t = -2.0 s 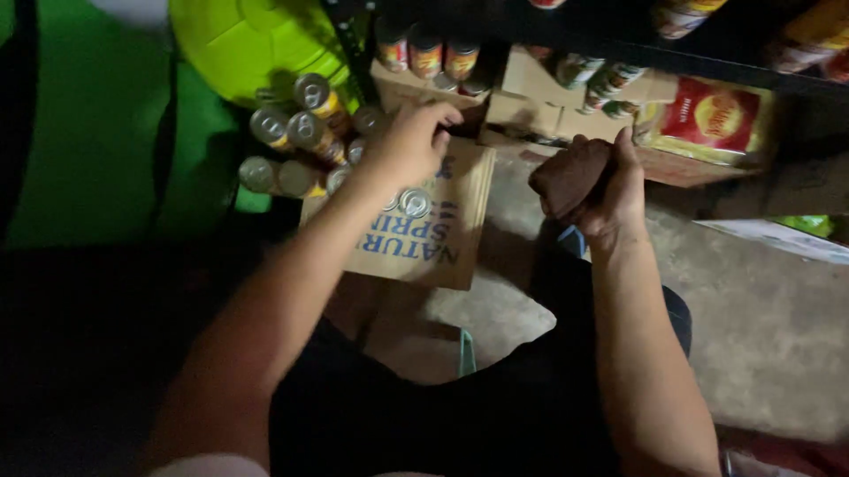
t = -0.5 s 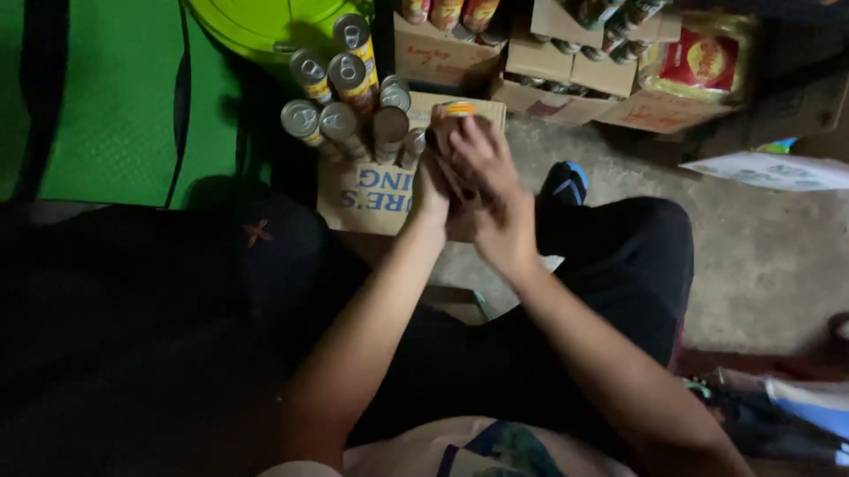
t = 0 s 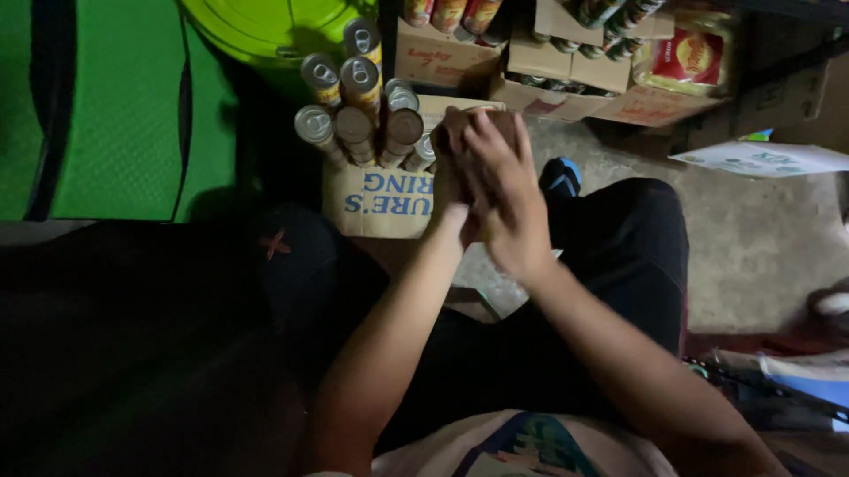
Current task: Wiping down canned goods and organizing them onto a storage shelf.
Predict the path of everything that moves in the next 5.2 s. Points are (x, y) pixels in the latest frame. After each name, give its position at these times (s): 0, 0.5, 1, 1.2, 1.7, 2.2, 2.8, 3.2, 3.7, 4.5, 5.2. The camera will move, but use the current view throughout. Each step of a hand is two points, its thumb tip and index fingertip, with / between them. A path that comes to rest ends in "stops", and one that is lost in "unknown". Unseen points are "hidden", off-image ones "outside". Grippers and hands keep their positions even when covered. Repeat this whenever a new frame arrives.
brown cloth: (471, 152) (463, 149) (467, 159) (512, 107) (520, 100) (509, 102) (530, 156) (521, 170) (514, 184) (523, 153) (516, 165)
yellow-label can: (475, 117) (479, 110) (484, 115) (486, 131) (492, 131) (481, 130) (481, 117) (477, 122) (469, 113) (488, 126) (485, 125)
left hand: (463, 118)/(472, 108) (462, 128)/(481, 115) (461, 114)/(477, 110) (462, 128)/(490, 118) (466, 129)/(489, 114) (459, 109)/(494, 101) (494, 111)/(486, 116) (476, 117)/(502, 121) (470, 113)/(466, 109) (488, 147)/(491, 103) (482, 156)/(499, 95)
right hand: (473, 180)/(465, 127) (483, 194)/(459, 143) (491, 210)/(469, 151) (504, 149)/(507, 73) (515, 150)/(530, 70) (506, 159)/(513, 71) (512, 145)/(543, 123) (521, 158)/(511, 154) (495, 170)/(513, 176) (506, 134)/(522, 111) (506, 163)/(502, 144)

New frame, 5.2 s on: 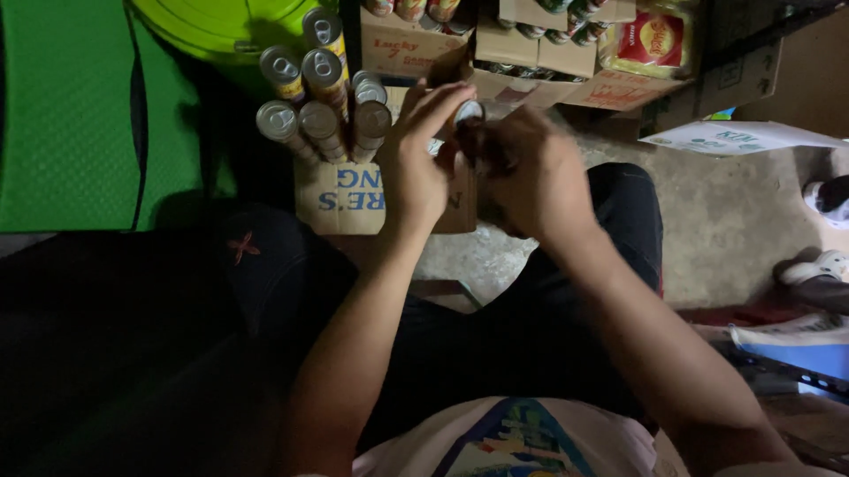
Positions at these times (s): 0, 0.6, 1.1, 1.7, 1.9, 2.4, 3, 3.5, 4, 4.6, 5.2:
brown cloth: (494, 159) (497, 159) (532, 167) (540, 179) (553, 188) (731, 11) (642, 58) (618, 62) (603, 71) (600, 67) (598, 59)
yellow-label can: (459, 119) (453, 107) (457, 112) (497, 143) (500, 153) outside outside outside outside hidden hidden
left hand: (458, 151)/(472, 87) (463, 143)/(453, 73) (429, 104)/(459, 101) (513, 157)/(488, 130) (525, 182)/(495, 151) outside outside outside outside outside outside
right hand: (483, 157)/(478, 138) (493, 170)/(491, 129) (518, 149)/(537, 124) (516, 176)/(539, 152) (527, 174)/(548, 166) outside (628, 48)/(659, 4) (609, 48)/(626, 17) (594, 51)/(614, 28) (585, 50)/(598, 30) (581, 44)/(592, 28)

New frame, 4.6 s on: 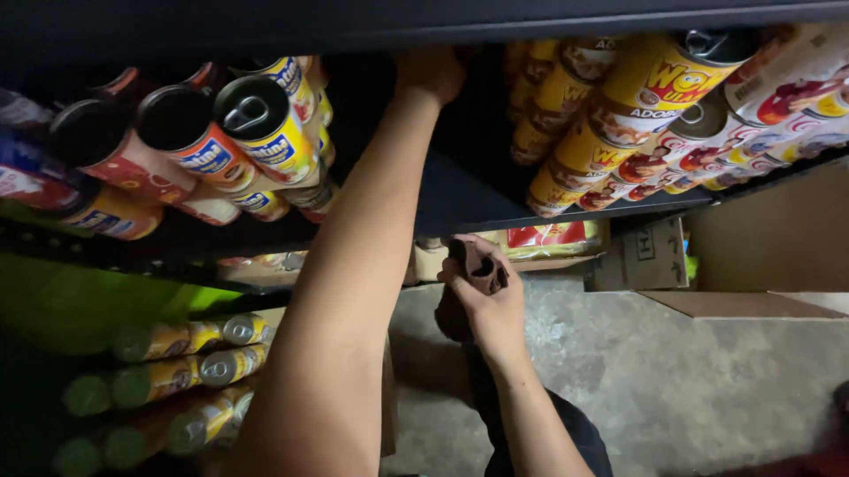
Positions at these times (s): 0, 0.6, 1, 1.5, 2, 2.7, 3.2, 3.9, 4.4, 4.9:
brown cloth: (467, 281) (462, 272) (454, 274) (444, 294) (441, 322) (393, 362) (372, 381) outside outside outside
yellow-label can: (244, 329) (244, 329) (244, 329) (244, 329) (244, 329) (241, 300) (274, 322) hidden hidden hidden
left hand: (453, 62)/(448, 42) (446, 56)/(439, 47) (447, 59)/(438, 55) (420, 197)/(400, 107) (298, 421)/(316, 417) (232, 313)/(233, 303) (285, 331)/(271, 307) (301, 399)/(325, 366) (279, 409)/(289, 367) (243, 400)/(285, 408)
right hand: (442, 267)/(459, 235) (433, 263)/(451, 233) (431, 271)/(443, 237) (435, 262)/(426, 265) (446, 307)/(440, 296) (408, 355)/(397, 348) (372, 369)/(390, 349) outside outside outside

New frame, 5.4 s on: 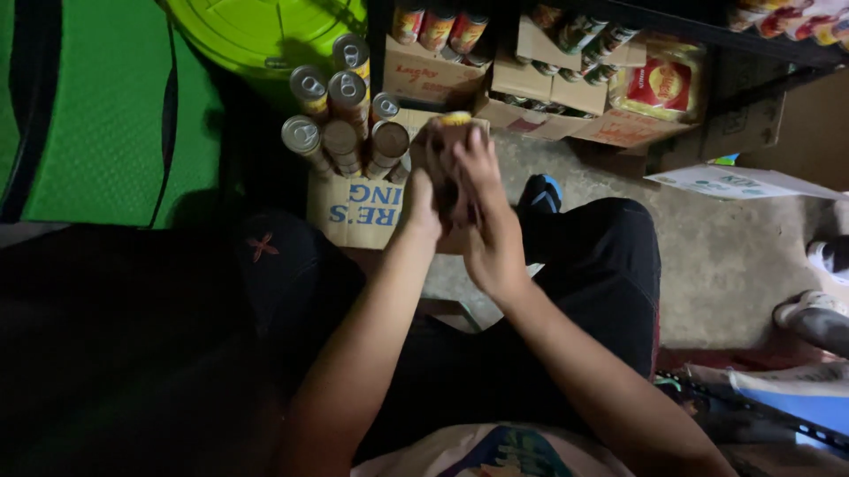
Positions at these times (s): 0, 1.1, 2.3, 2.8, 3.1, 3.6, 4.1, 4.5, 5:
brown cloth: (448, 166) (446, 175) (514, 195) (516, 202) (513, 197) (528, 184) (519, 218) (547, 200) (537, 193)
yellow-label can: (455, 125) (449, 126) (453, 127) (474, 143) (473, 140) (478, 144) (475, 132) (471, 131) (488, 146)
left hand: (438, 141)/(445, 125) (444, 119)/(448, 114) (452, 111)/(453, 119) (483, 137)/(478, 145) (492, 137)/(482, 144) (488, 143)/(488, 150) (468, 132)/(489, 136) (465, 131)/(478, 129) (498, 172)/(500, 119)
right hand: (469, 210)/(453, 149) (473, 219)/(455, 162) (539, 180)/(538, 170) (502, 184)/(517, 190) (512, 176)/(523, 179) (524, 171)/(525, 147) (515, 224)/(519, 218) (545, 189)/(556, 183) (539, 197)/(548, 165)

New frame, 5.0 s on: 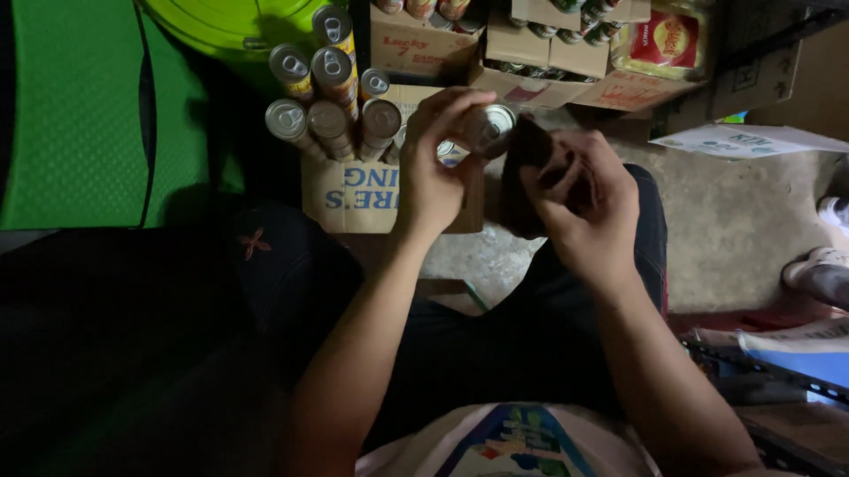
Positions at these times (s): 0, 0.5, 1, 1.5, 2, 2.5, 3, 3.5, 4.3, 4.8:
brown cloth: (533, 175) (509, 160) (507, 152) (506, 166) (509, 184) (539, 183) (587, 187) (563, 196) stops
yellow-label can: (480, 127) (470, 125) (468, 126) (466, 129) (474, 121) (498, 127) (521, 133) (518, 147) (536, 151) (529, 149)
left hand: (492, 153)/(491, 96) (485, 153)/(494, 106) (472, 149)/(482, 101) (480, 151)/(488, 105) (480, 150)/(478, 93) (514, 157)/(488, 90) (502, 146)/(508, 122) (517, 146)/(531, 141) (540, 163)/(522, 153) (528, 161)/(511, 156)
right hand: (536, 179)/(544, 144) (511, 166)/(511, 130) (513, 171)/(501, 115) (511, 164)/(505, 143) (522, 189)/(525, 176) (556, 168)/(559, 142) (588, 173)/(594, 154) (544, 178)/(555, 158) (545, 178)/(561, 160) (548, 171)/(569, 158)

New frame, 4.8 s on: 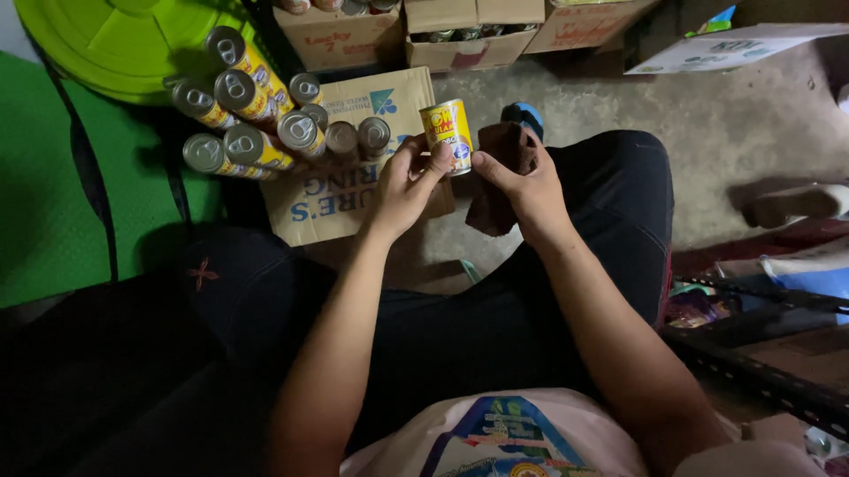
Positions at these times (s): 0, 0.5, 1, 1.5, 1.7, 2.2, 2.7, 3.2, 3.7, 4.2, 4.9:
brown cloth: (499, 175) (502, 181) (526, 149) (585, 22) (551, 60) (497, 48) (490, 66) (505, 60) (542, 79) (469, 135) (461, 126)
yellow-label can: (447, 138) (454, 143) (503, 87) outside outside outside stops
yellow-label can: (306, 91) (306, 91) (306, 91) (306, 91) (306, 91) hidden hidden hidden (539, 147) hidden hidden
left hand: (448, 150)/(442, 144) (469, 177)/(452, 157) (502, 122)/(489, 77) outside outside (407, 76)/(429, 45) (324, 119)/(322, 122) (364, 105)/(349, 104) (511, 150)/(490, 137) (449, 121)/(469, 117) (459, 113)/(476, 111)
right hand: (467, 157)/(503, 133) (471, 160)/(492, 142) (518, 116)/(534, 108) outside (554, 23)/(560, 18) (483, 14)/(485, 11) (462, 52)/(459, 37) (506, 40)/(492, 38) (570, 65)/(556, 63) (477, 181)/(475, 108) (479, 157)/(465, 83)

